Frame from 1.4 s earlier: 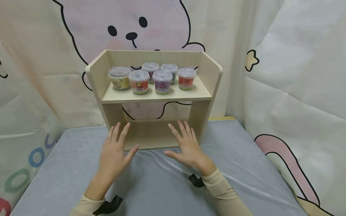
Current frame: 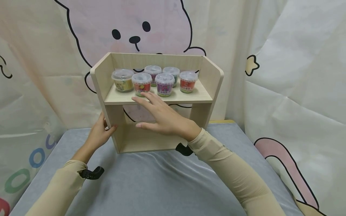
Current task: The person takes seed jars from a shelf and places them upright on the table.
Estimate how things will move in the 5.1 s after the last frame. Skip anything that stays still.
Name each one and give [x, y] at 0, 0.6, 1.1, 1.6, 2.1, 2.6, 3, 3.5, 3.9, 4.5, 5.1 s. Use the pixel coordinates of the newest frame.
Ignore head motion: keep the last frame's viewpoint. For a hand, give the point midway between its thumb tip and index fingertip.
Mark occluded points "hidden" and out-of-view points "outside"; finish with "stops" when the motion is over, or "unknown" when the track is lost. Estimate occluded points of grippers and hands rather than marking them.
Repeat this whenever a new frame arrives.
wide seed jar with yellow label: [123, 80] [123, 80] [123, 80] [120, 78] [116, 82] [114, 87] [114, 89] [120, 99] [122, 112] [130, 134] [126, 149]
right hand: [136, 112] [118, 99] [119, 81] [122, 74] [121, 72] [118, 79] [118, 82] [123, 92] [127, 107] [133, 131] [128, 148]

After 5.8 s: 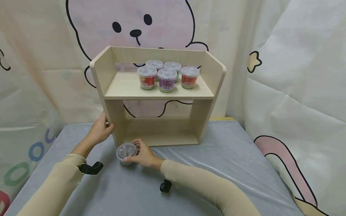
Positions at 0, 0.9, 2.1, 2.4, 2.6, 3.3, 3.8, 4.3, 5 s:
seed jar with red and yellow label: [147, 78] [147, 78] [147, 78] [147, 78] [147, 78] [146, 76] [145, 78] [142, 80] [142, 86]
right hand: [129, 152] [132, 151] [144, 106] [150, 88] [152, 81] [149, 70] [148, 68] [145, 73] [146, 79]

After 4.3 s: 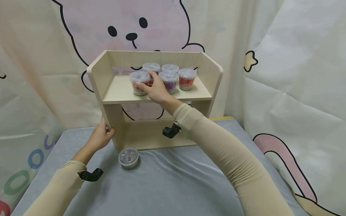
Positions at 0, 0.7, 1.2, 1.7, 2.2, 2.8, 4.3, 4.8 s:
seed jar with red and yellow label: [140, 83] [140, 90] [143, 98] [147, 108] [149, 122] [150, 138] [147, 156] [147, 156]
right hand: [143, 76] [144, 82] [147, 91] [152, 104] [153, 119] [154, 137] [151, 154] [153, 150]

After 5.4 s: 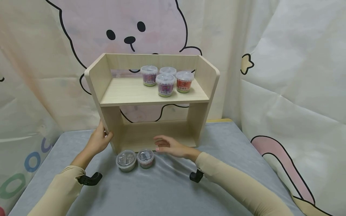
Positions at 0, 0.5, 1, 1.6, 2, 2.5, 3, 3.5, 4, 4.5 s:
seed jar with purple label: [165, 85] [165, 85] [165, 85] [165, 85] [165, 85] [165, 85] [165, 86] [167, 87] [169, 95] [170, 104]
right hand: [156, 145] [160, 136] [171, 112] [178, 87] [176, 79] [170, 77] [168, 78] [171, 79] [173, 89] [174, 99]

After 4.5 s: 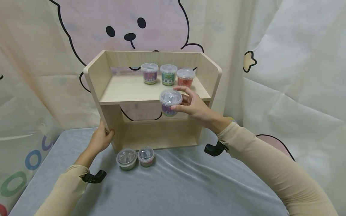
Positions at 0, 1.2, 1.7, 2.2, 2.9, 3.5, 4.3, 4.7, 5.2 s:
seed jar with purple label: [171, 103] [166, 129] [165, 139] [164, 148] [163, 155] stops
right hand: [175, 98] [170, 128] [168, 140] [167, 148] [167, 154] [167, 152] [172, 133] [177, 120] [186, 101]

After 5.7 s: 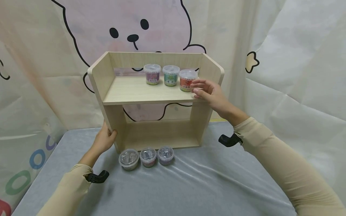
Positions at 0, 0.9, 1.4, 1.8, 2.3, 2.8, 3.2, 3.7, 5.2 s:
seed jar with orange-red label: [188, 80] [188, 80] [188, 80] [188, 80] [187, 81] [186, 83] [186, 85] [187, 92] [189, 121]
right hand: [196, 86] [197, 72] [193, 74] [192, 75] [192, 76] [192, 77] [191, 79] [192, 85] [195, 120]

